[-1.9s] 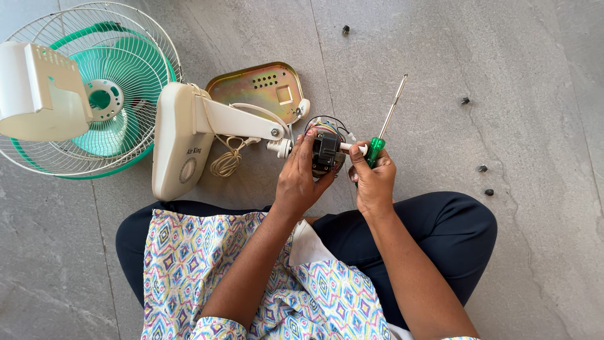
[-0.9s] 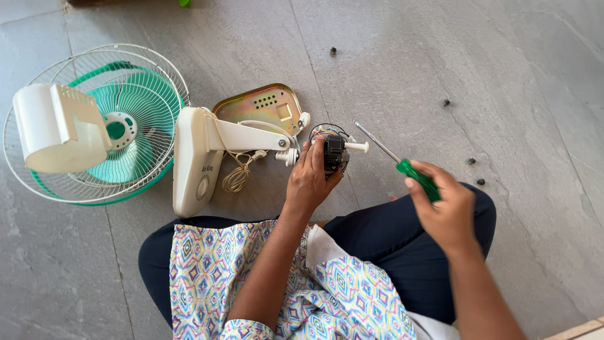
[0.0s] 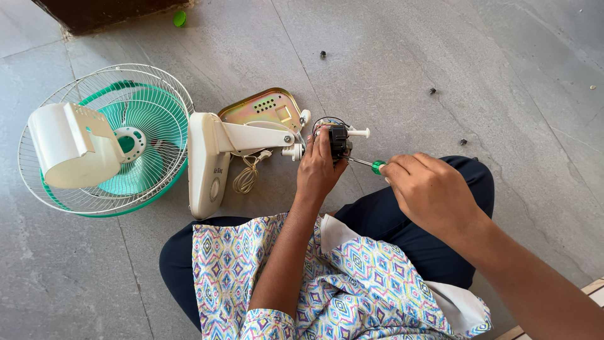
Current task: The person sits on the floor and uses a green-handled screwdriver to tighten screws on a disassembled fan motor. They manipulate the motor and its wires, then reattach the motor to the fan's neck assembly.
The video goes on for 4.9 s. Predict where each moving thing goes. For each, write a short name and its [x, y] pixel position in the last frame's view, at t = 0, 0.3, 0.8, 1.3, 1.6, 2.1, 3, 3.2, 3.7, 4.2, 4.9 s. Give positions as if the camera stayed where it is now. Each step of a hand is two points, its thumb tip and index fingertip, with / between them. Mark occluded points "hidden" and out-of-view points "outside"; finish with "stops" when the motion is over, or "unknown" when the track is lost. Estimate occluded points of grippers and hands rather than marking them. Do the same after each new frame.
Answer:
right hand: [390, 178]/[389, 171] [394, 172]/[387, 167] [369, 153]/[365, 147] [363, 153]/[366, 152] [364, 146]/[369, 141] [365, 158]/[366, 158] [366, 150]/[368, 148] [364, 149]/[368, 143] [362, 143]/[362, 139] [365, 144]/[368, 139] [359, 157]/[360, 151]

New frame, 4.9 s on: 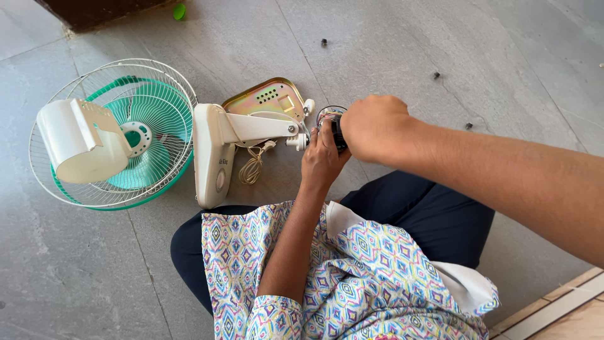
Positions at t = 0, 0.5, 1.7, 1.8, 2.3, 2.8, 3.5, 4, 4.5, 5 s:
green-handled screwdriver: hidden hidden hidden hidden [372, 134] [371, 127] [369, 132] [366, 132] [359, 132] [358, 132]
left hand: [354, 146]/[326, 120] [351, 146]/[326, 121] [355, 146]/[328, 119] [355, 146]/[328, 120] [359, 155]/[329, 116] [352, 155]/[325, 113] stops
right hand: [366, 145]/[368, 138] [364, 153]/[362, 147] [362, 148]/[373, 134] [370, 144]/[368, 136] [379, 135]/[386, 113] [382, 134]/[375, 120] [400, 134]/[382, 131] [396, 136]/[383, 128] [387, 136]/[369, 129] [384, 135]/[369, 128]

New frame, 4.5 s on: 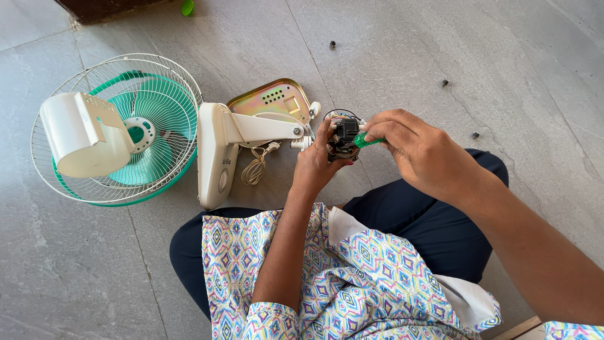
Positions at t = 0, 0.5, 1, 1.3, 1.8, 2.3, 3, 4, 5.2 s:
left hand: [353, 163]/[325, 117] [353, 164]/[326, 118] [354, 164]/[326, 118] [355, 164]/[326, 117] [355, 164]/[325, 117] [354, 164]/[326, 118] [348, 159]/[325, 116] [354, 166]/[327, 121] [354, 158]/[334, 148]
right hand: [389, 145]/[371, 138] [387, 144]/[371, 136] [389, 146]/[370, 138] [390, 143]/[367, 138] [393, 141]/[369, 137] [394, 140]/[368, 135] [340, 151]/[356, 151] [375, 143]/[362, 131] [366, 141]/[362, 130]

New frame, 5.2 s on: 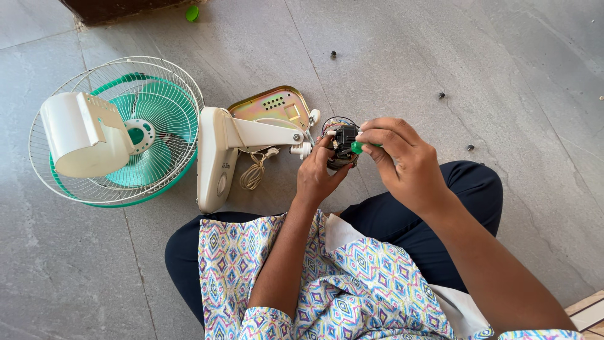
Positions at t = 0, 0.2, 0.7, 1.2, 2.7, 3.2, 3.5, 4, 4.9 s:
green-handled screwdriver: [358, 147] [356, 153] [417, 150] hidden hidden hidden hidden hidden [394, 151]
left hand: [350, 164]/[332, 154] [350, 164]/[332, 153] [348, 164]/[332, 156] [346, 163]/[332, 158] [348, 152]/[330, 138] [349, 152]/[330, 137] [347, 153]/[329, 137] [346, 155]/[331, 137] [343, 155]/[330, 144]
right hand: [363, 146]/[360, 135] [376, 163]/[363, 158] [411, 161]/[431, 156] [361, 162]/[364, 151] [350, 148]/[352, 142] [349, 148]/[352, 145] [349, 148]/[351, 147] [349, 150]/[352, 151] [466, 168]/[428, 167]

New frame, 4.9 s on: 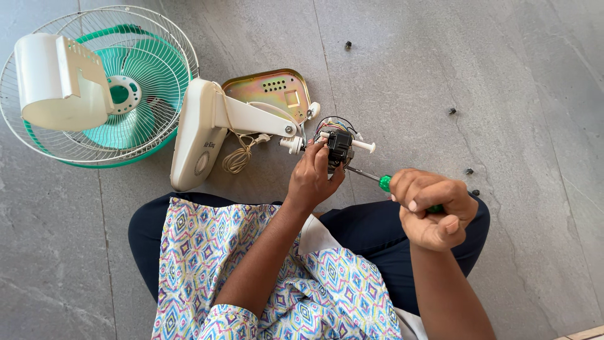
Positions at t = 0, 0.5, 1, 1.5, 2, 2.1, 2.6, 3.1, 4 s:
green-handled screwdriver: [385, 182] [360, 175] [353, 168] [352, 164] [348, 170] [348, 168] [349, 170] [353, 169] [350, 165]
right hand: [459, 224]/[419, 207] [402, 214]/[379, 199] [370, 158]/[362, 165] [357, 174]/[363, 143] [350, 178]/[363, 155] [346, 175]/[367, 156] [346, 182]/[361, 165] [351, 170]/[381, 159] [358, 169]/[380, 149]

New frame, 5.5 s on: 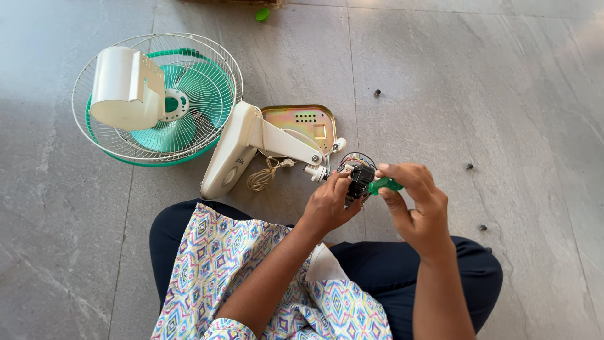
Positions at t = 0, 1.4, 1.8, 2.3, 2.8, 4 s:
green-handled screwdriver: [376, 187] [387, 210] [377, 199] [377, 195] [381, 190] [389, 196]
right hand: [376, 191]/[381, 169] [375, 226]/[395, 194] [376, 207]/[387, 195] [372, 201]/[391, 189] [365, 200]/[398, 177] [401, 205]/[403, 183]

